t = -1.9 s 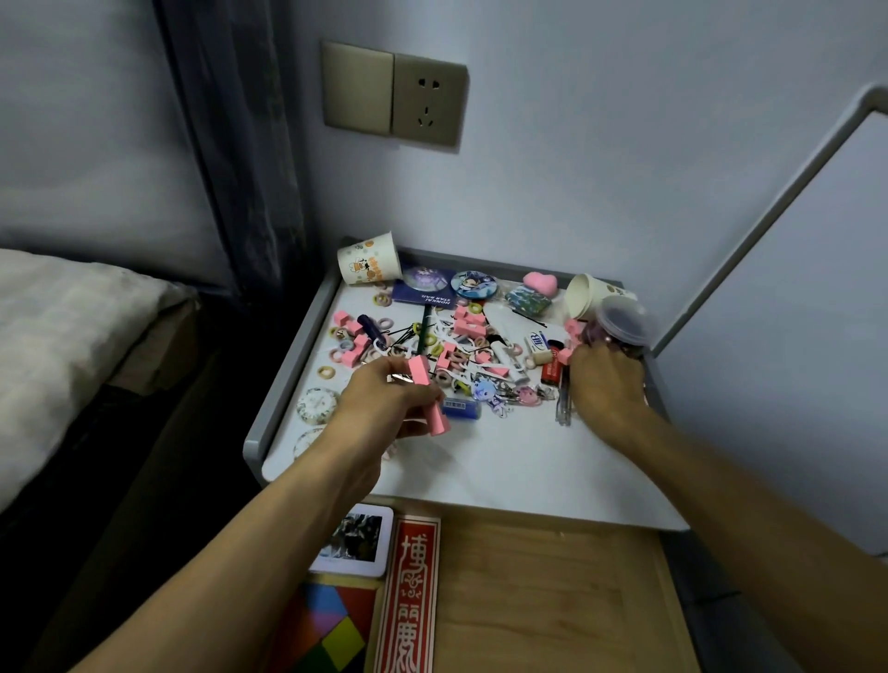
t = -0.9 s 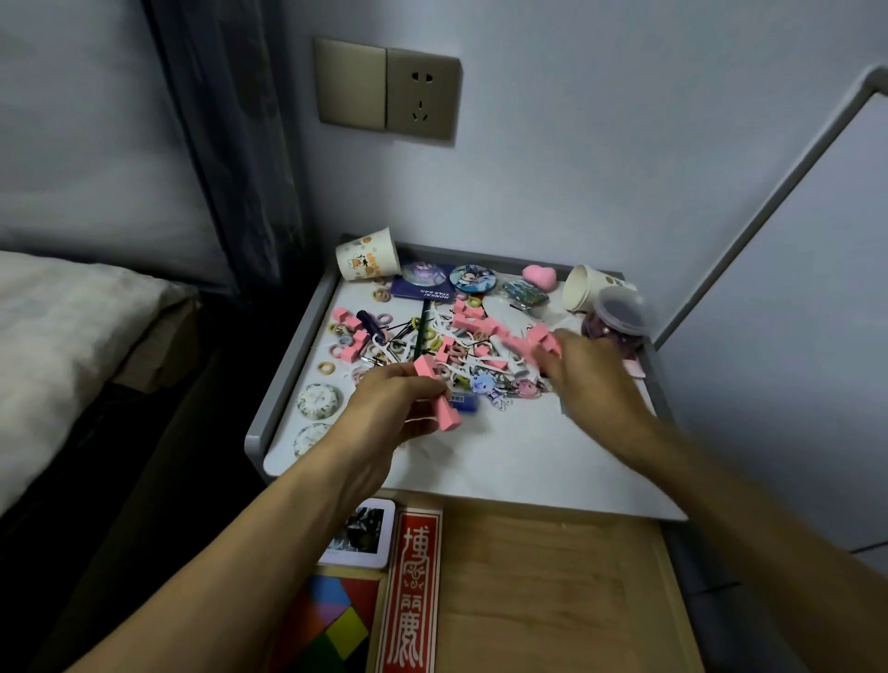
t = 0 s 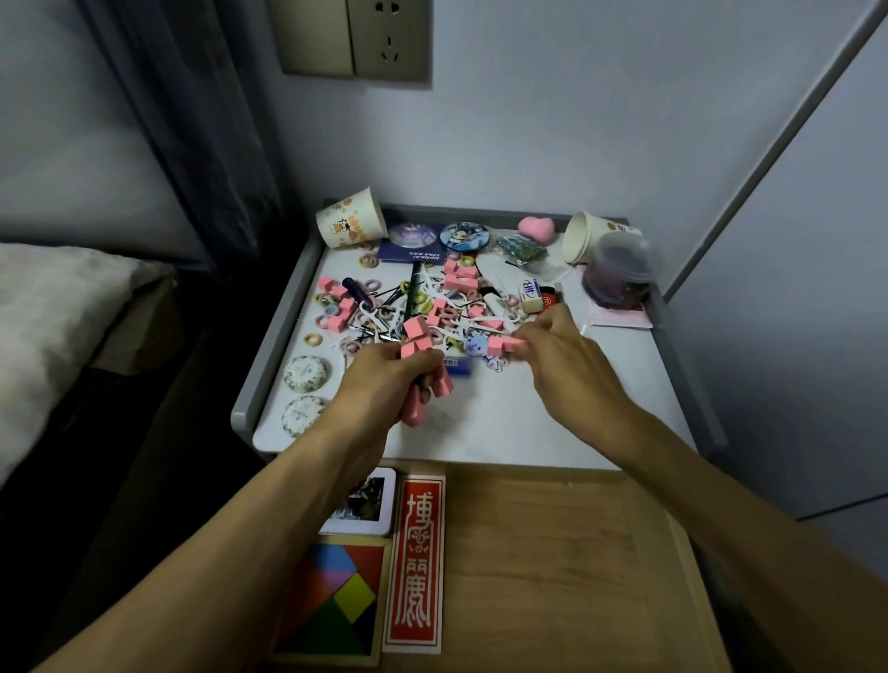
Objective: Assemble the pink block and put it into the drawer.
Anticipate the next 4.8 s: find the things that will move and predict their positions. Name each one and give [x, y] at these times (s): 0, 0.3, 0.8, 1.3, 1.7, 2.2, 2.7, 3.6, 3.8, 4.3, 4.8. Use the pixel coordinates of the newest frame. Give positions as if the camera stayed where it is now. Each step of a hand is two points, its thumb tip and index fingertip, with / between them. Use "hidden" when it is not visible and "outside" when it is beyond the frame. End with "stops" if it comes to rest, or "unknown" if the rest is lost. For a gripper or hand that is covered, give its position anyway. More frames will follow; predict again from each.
long pink notched block: [413, 400] [415, 403] [433, 401] [439, 394] [449, 403] [448, 388] [484, 418] [452, 412] [456, 405] [447, 409] [447, 408]
long pink notched block: [427, 354] [430, 357] [452, 345] [452, 363] [459, 387] [464, 375] [496, 411] [472, 415] [477, 413] [475, 410] [473, 403]
long pink notched block: [506, 344] [528, 324] [486, 352] [483, 361] [477, 369] [513, 365] [512, 385] [497, 351] [502, 347] [492, 345] [483, 357]
left hand: [435, 353]/[442, 374] [438, 355]/[444, 374] [446, 350]/[461, 369] [441, 352]/[456, 360] [434, 345]/[451, 357] [433, 340]/[441, 328] [496, 422]/[503, 390] [477, 402]/[464, 345] [478, 406]/[476, 346] [465, 376]/[474, 350] [454, 369]/[457, 349]
right hand: [528, 349]/[518, 338] [521, 330]/[519, 329] [467, 353]/[466, 385] [460, 376]/[454, 388] [454, 385]/[462, 405] [499, 361]/[474, 376] [488, 373]/[482, 389] [466, 361]/[456, 366] [470, 358]/[465, 362] [473, 357]/[455, 373] [486, 350]/[454, 360]

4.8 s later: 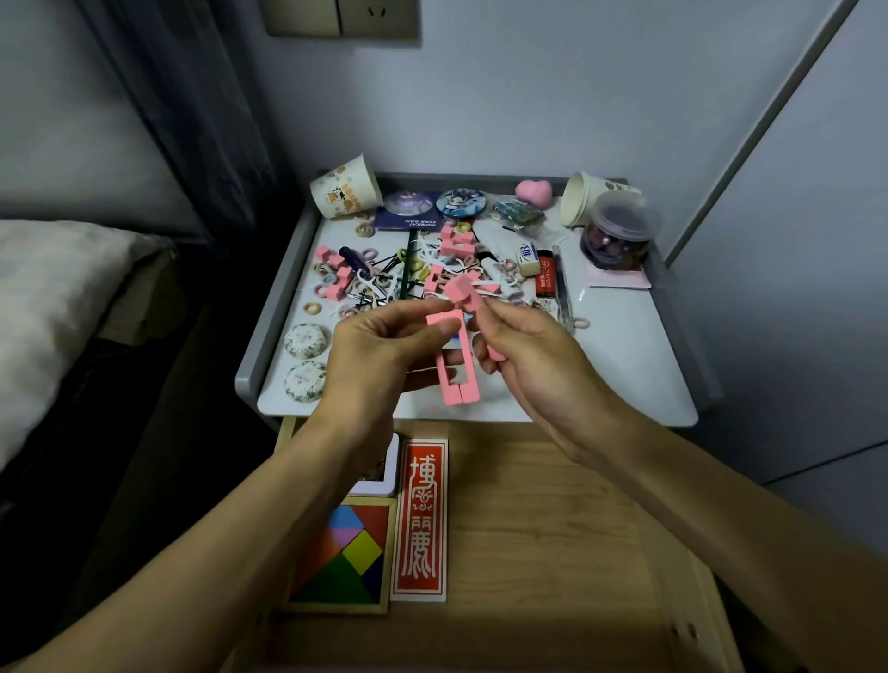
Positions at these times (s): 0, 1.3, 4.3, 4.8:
long pink notched block: [468, 358] [466, 335] hidden hidden
left hand: [448, 325]/[451, 305] [438, 317]/[422, 297] [300, 514]/[275, 500] [302, 516]/[278, 490]
right hand: [480, 305]/[448, 317] [464, 351]/[450, 286] unknown

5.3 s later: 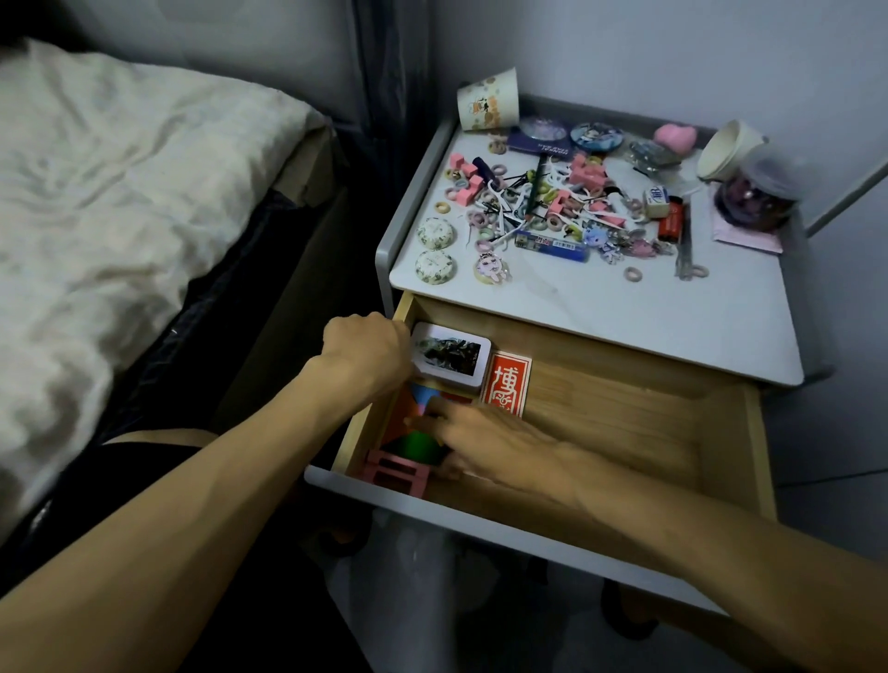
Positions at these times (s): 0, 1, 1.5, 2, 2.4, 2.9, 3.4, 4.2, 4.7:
short pink notched block: [469, 190] [479, 174] [484, 165] [502, 176] [508, 187] [542, 225] [523, 233] stops
short pink notched block: [559, 203] [559, 203] [585, 163] [602, 162] [593, 168] [554, 194] stops
short pink notched block: [606, 215] [606, 215] [606, 215] [606, 215] [606, 215] hidden hidden [601, 205] [616, 189]
left hand: [415, 357]/[384, 344] [478, 173]/[473, 169] [482, 162]/[477, 156] [498, 178]/[511, 156] [508, 178]/[521, 166] [554, 197]/[547, 201] [542, 194]/[536, 200] [547, 196]/[544, 203] [550, 196]/[550, 201]
right hand: [447, 450]/[407, 412] [566, 196]/[550, 181] [586, 168]/[585, 171] [620, 159]/[609, 178] [605, 163]/[585, 147] [564, 188]/[545, 191] [576, 162]/[568, 169] [599, 215]/[604, 193] [608, 176]/[610, 187]

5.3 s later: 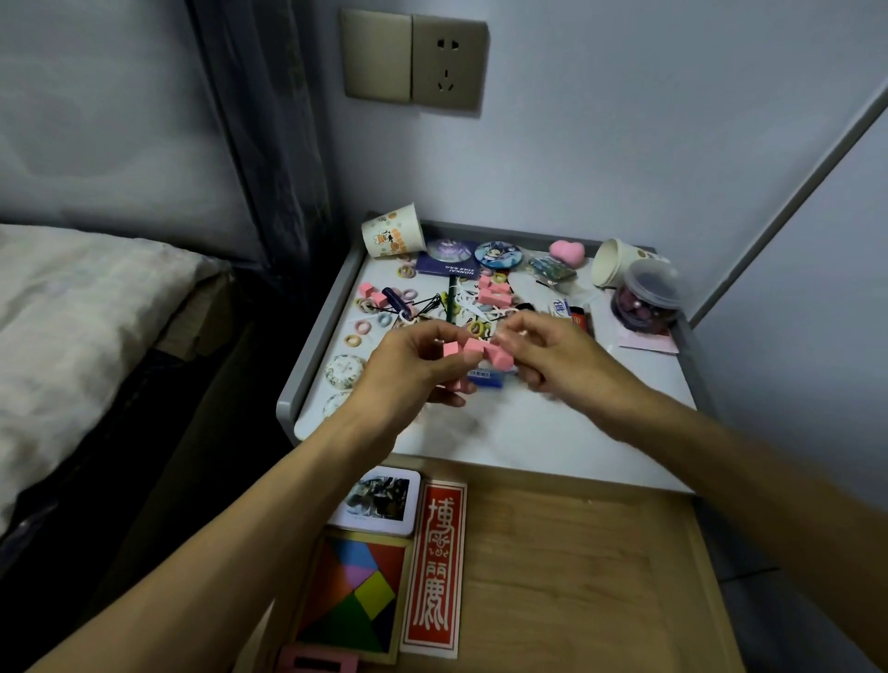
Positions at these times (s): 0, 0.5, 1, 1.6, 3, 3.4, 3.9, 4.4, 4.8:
short pink notched block: [452, 364] [490, 431] [508, 417] [516, 430] [514, 448] [510, 461] [512, 474] [505, 462] [502, 469]
short pink notched block: [472, 348] [527, 402] [538, 403] [525, 407] [519, 424] [509, 430] [520, 455] [519, 444] [510, 442]
short pink notched block: [499, 355] [536, 411] [548, 409] [547, 417] [542, 431] [536, 438] [531, 417] [520, 423] [514, 421]
left hand: [476, 360]/[480, 355] [482, 408]/[483, 384] [485, 392]/[501, 396] [481, 411]/[494, 404] [486, 412]/[492, 403] [491, 427]/[488, 415] [494, 439]/[495, 424] [491, 436]/[487, 423] [484, 434]/[484, 426]
right hand: [502, 335]/[491, 350] [523, 406]/[515, 395] [522, 410]/[511, 390] [515, 417]/[513, 398] [502, 433]/[501, 407] [499, 435]/[498, 408] [515, 412]/[516, 403] [497, 453]/[502, 406] [491, 465]/[500, 397]

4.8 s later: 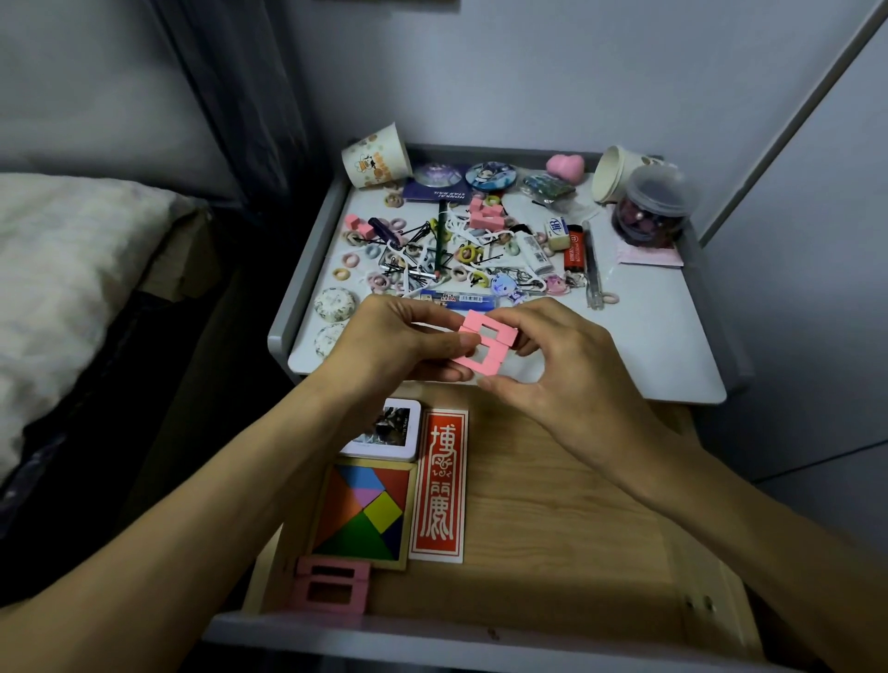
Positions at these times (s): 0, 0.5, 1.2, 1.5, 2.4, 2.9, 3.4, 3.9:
short pink notched block: [475, 366] [429, 429] [391, 608] [390, 607] [377, 604] [384, 612] stops
short pink notched block: [486, 344] [443, 406] [393, 586] [392, 585] [380, 583] [386, 586] stops
short pink notched block: [493, 326] [452, 389] [393, 571] stops
left hand: [469, 348]/[470, 341] [432, 395]/[434, 401] [291, 441]/[296, 450] [289, 432]/[288, 451] [305, 446]/[291, 457] [353, 297]/[353, 307] [364, 233]/[368, 216] [360, 225]/[355, 220]
right hand: [477, 377]/[485, 310] [443, 444]/[437, 375] [411, 571]/[381, 551] [412, 562]/[382, 550] [400, 576]/[367, 546] [461, 375]/[451, 358] [480, 215]/[481, 204] [468, 229]/[476, 214]

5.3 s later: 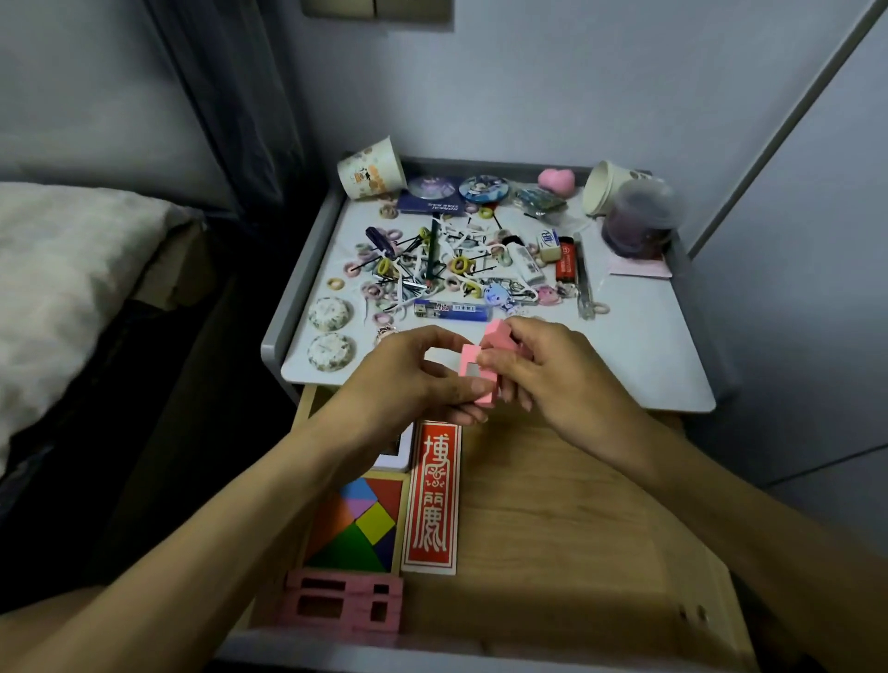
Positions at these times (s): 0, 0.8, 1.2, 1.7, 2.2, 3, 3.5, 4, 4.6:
short pink notched block: [477, 384] [462, 345] [476, 369] [479, 369] [480, 380] [476, 369] [474, 376] [474, 392] [483, 390]
short pink notched block: [484, 355] [485, 346] [490, 356] [494, 361] [494, 366] [481, 347] [481, 355] [485, 373] [491, 372]
short pink notched block: [501, 337] [514, 337] [514, 339] [518, 339] [515, 342] [517, 350] [537, 340] [522, 357] [488, 350]
left hand: [485, 388]/[478, 363] [488, 367]/[488, 326] [468, 336]/[483, 328] [470, 344]/[479, 349] [475, 344]/[481, 360] [470, 349]/[474, 341] [465, 357]/[468, 350] [472, 372]/[468, 358] [476, 370]/[479, 354]
right hand: [478, 351]/[484, 363] [493, 345]/[481, 357] [492, 347]/[475, 342] [491, 347]/[487, 348] [491, 347]/[490, 350] [487, 358]/[476, 335] [506, 340]/[532, 334] [506, 368]/[500, 324] [497, 350]/[488, 332]

